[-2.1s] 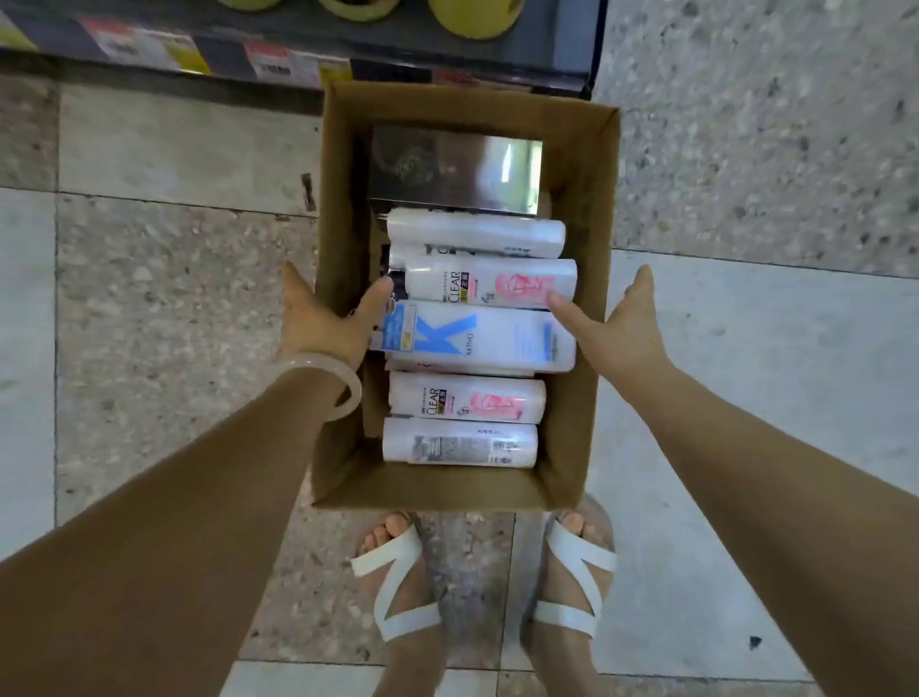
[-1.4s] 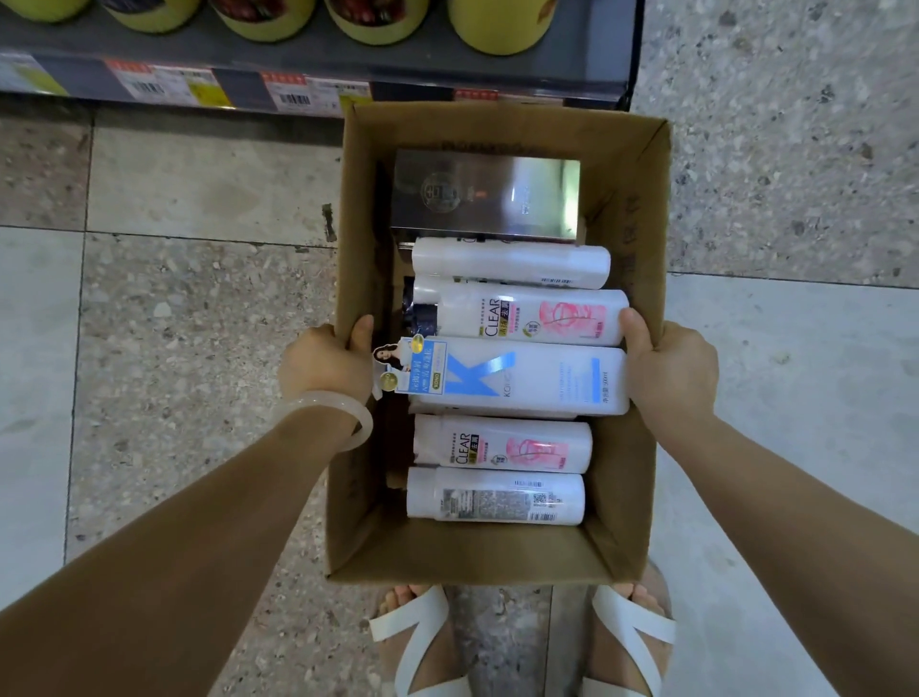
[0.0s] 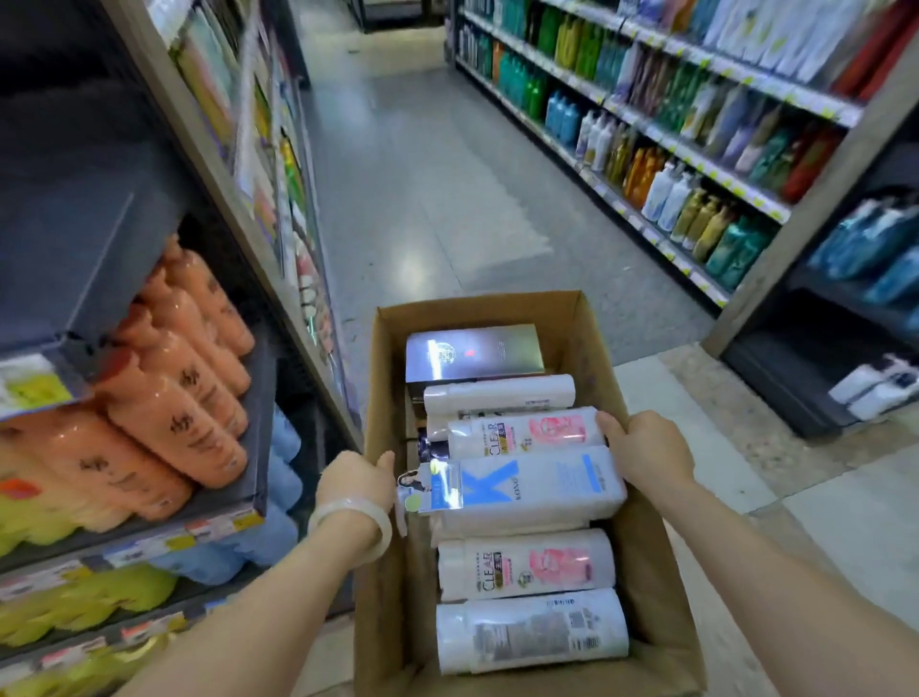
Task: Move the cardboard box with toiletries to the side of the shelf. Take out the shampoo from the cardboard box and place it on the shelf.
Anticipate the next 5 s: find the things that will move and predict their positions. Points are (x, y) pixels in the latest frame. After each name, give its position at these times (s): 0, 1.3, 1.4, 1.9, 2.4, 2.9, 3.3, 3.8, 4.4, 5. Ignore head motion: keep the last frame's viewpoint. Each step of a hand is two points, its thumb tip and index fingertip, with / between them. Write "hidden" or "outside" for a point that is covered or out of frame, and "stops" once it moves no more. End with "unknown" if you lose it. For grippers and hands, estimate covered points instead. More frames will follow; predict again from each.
open cardboard box: (514, 503) (424, 84) (415, 75) (379, 43) (355, 26) (329, 34) (331, 73) (335, 116) stops
left hand: (384, 446)/(375, 480) (377, 81)/(374, 86) (371, 73)/(370, 74) (342, 37)/(338, 46) (324, 22)/(321, 29) (305, 35)/(305, 39) (310, 73)/(308, 79) (316, 119)/(314, 124) (316, 119)/(313, 127) (329, 107)/(325, 116)
right hand: (603, 406)/(621, 443) (458, 67)/(465, 77) (447, 58)/(454, 67) (403, 27)/(409, 32) (373, 12)/(381, 21) (348, 29)/(351, 31) (348, 65)/(351, 72) (351, 111)/(352, 111) (346, 111)/(354, 115) (339, 104)/(340, 107)

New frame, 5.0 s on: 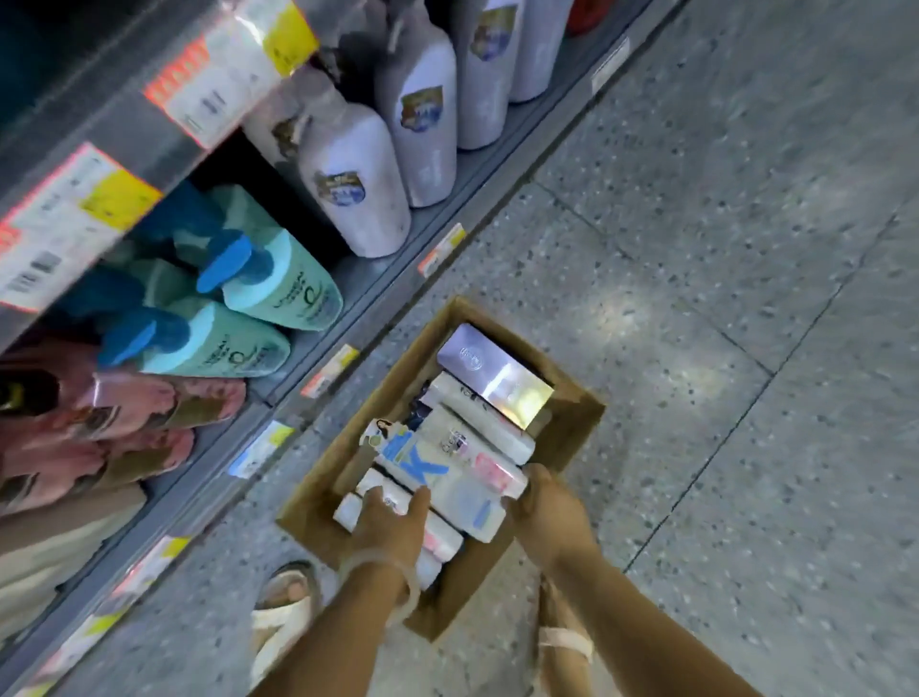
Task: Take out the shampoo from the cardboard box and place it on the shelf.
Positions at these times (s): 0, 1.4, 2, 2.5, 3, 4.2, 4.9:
white KONO pump bottle with blue K: (442, 481) (399, 497) (269, 552) hidden hidden hidden hidden
white and pink CLEAR bottle: (477, 454) (462, 422) (473, 373) hidden hidden hidden hidden
left hand: (423, 482)/(376, 480) (451, 504)/(406, 506) (427, 561)/(300, 559) unknown
right hand: (505, 488)/(517, 468) (467, 474)/(497, 434) (465, 514)/(535, 427) unknown

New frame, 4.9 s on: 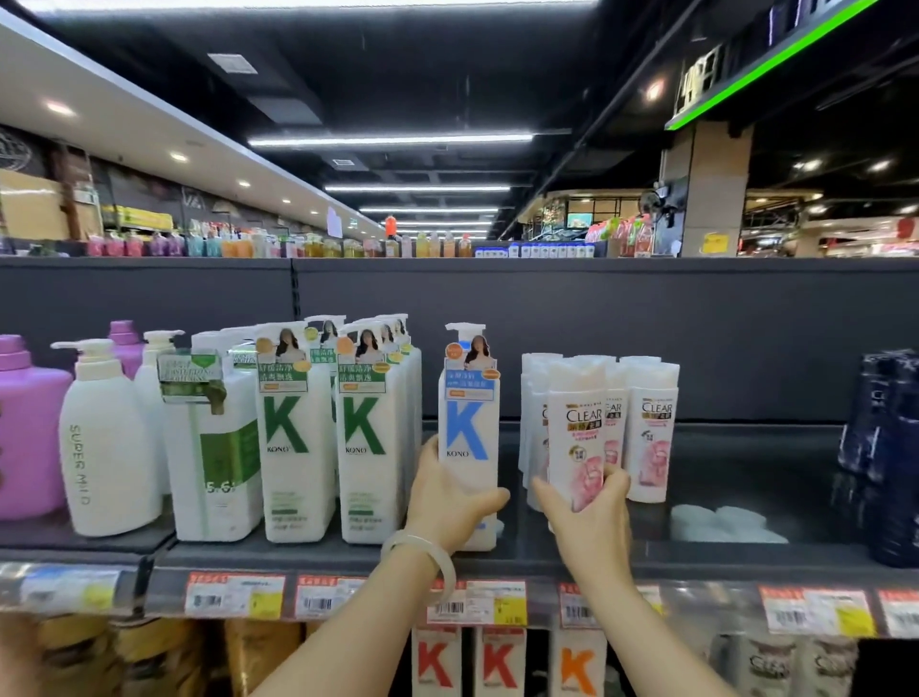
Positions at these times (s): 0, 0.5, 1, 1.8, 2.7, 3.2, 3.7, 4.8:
white and pink CLEAR bottle: (577, 438) (539, 467) (564, 445) (553, 439) (553, 440) (554, 443) (553, 440) (551, 450)
left hand: (507, 490)/(460, 433) (503, 490)/(457, 440) (503, 488)/(454, 439) (504, 491)/(457, 444) (506, 498)/(440, 441) (498, 511)/(442, 450) (506, 517)/(432, 452) (481, 535)/(414, 465)
right hand: (530, 482)/(587, 464) (523, 509)/(568, 493) (526, 490)/(574, 463) (517, 489)/(569, 473) (520, 501)/(571, 476) (531, 503)/(572, 486) (522, 507)/(571, 468) (523, 508)/(567, 463)

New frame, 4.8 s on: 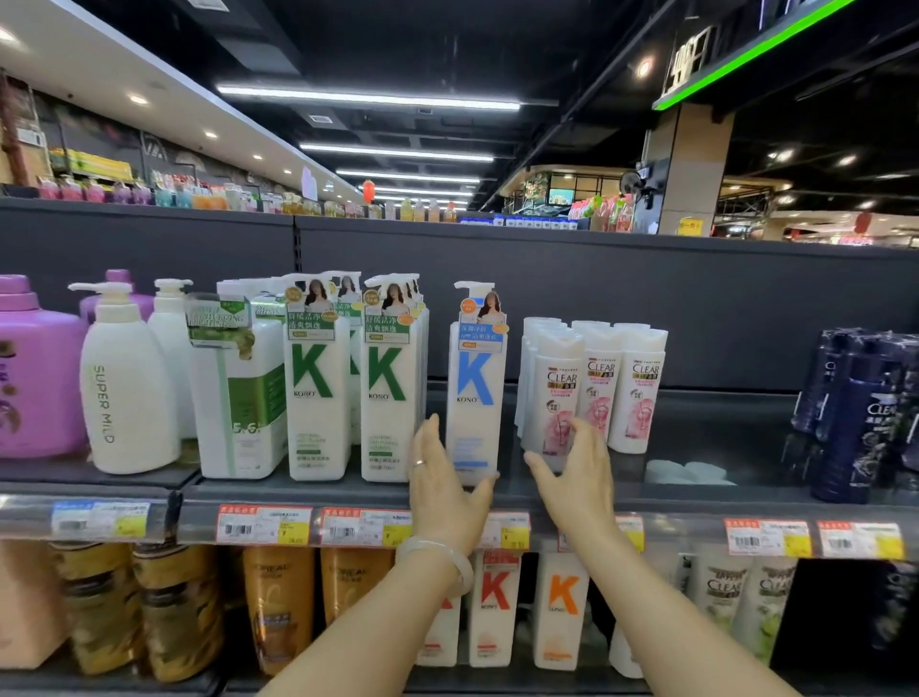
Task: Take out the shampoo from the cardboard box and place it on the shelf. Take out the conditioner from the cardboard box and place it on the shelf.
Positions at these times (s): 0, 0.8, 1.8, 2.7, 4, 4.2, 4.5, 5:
white and pink CLEAR bottle: hidden outside outside outside outside (401, 573) (580, 504) (620, 412)
white and pink CLEAR bottle: hidden outside outside outside outside (537, 603) (719, 515) (748, 423)
left hand: (492, 472)/(431, 410) outside outside outside outside (432, 631)/(390, 604) (614, 557)/(573, 535) (645, 443)/(608, 427)
right hand: (528, 450)/(567, 413) outside outside outside outside (478, 659)/(536, 634) (658, 574)/(719, 543) (699, 451)/(748, 425)

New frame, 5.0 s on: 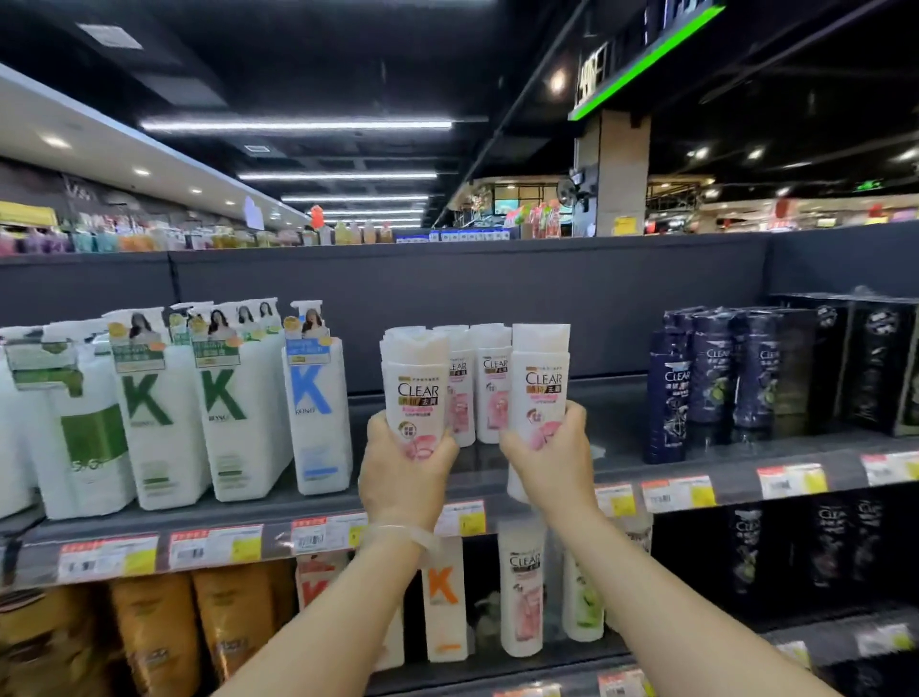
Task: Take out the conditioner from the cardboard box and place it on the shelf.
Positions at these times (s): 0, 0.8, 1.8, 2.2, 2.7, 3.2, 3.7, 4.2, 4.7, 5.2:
white and pink CLEAR bottle: (416, 407) (434, 380) (457, 400) stops
white and pink CLEAR bottle: (537, 402) (502, 394) stops
left hand: (449, 432)/(414, 422) (470, 396)/(441, 392) (482, 411)/(441, 407) (480, 441)/(440, 429) (473, 437)/(438, 419) (474, 436)/(438, 417) (439, 478)/(400, 455) outside outside outside
right hand: (500, 433)/(541, 405) (471, 415)/(509, 395) (483, 436)/(515, 415) (485, 441)/(515, 416) (483, 439)/(514, 413) (482, 439)/(515, 412) (483, 423)/(502, 397) outside outside outside

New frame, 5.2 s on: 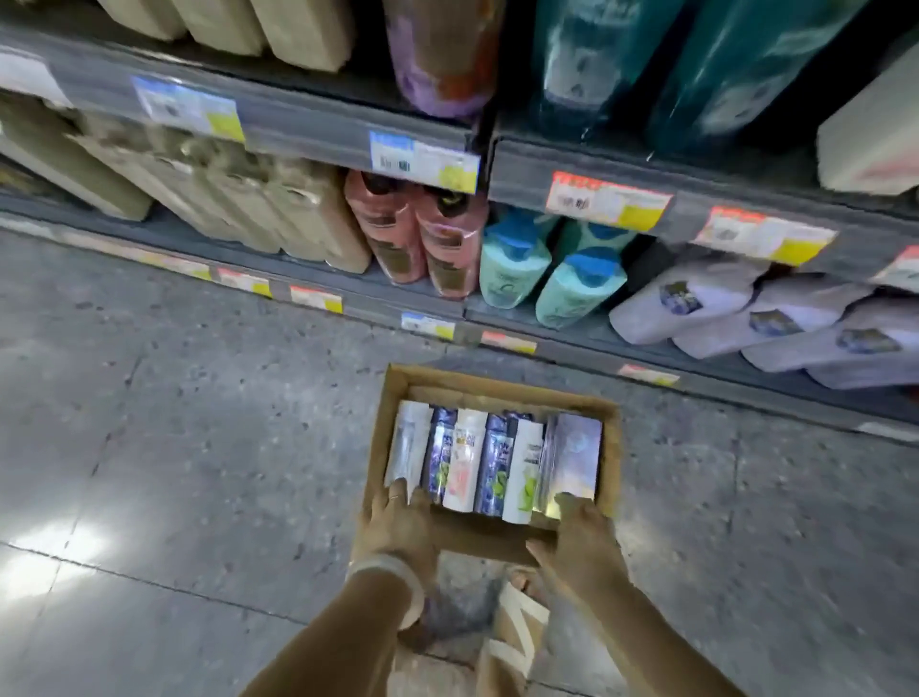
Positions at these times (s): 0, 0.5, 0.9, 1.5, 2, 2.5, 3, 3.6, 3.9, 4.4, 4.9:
white and pink CLEAR bottle: (464, 460) (464, 460) (470, 451) (452, 444) (523, 314) hidden hidden hidden hidden hidden hidden
white and green CLEAR bottle: (524, 471) (524, 471) (517, 465) (506, 457) (695, 361) hidden hidden hidden hidden hidden hidden
left hand: (430, 530)/(421, 480) (477, 485)/(454, 450) (485, 480)/(451, 456) (466, 469)/(446, 440) (545, 401)/(515, 329) unknown
right hand: (527, 534)/(556, 493) (496, 485)/(537, 465) (491, 486)/(528, 468) (475, 480)/(516, 459) (597, 396)/(690, 380) unknown

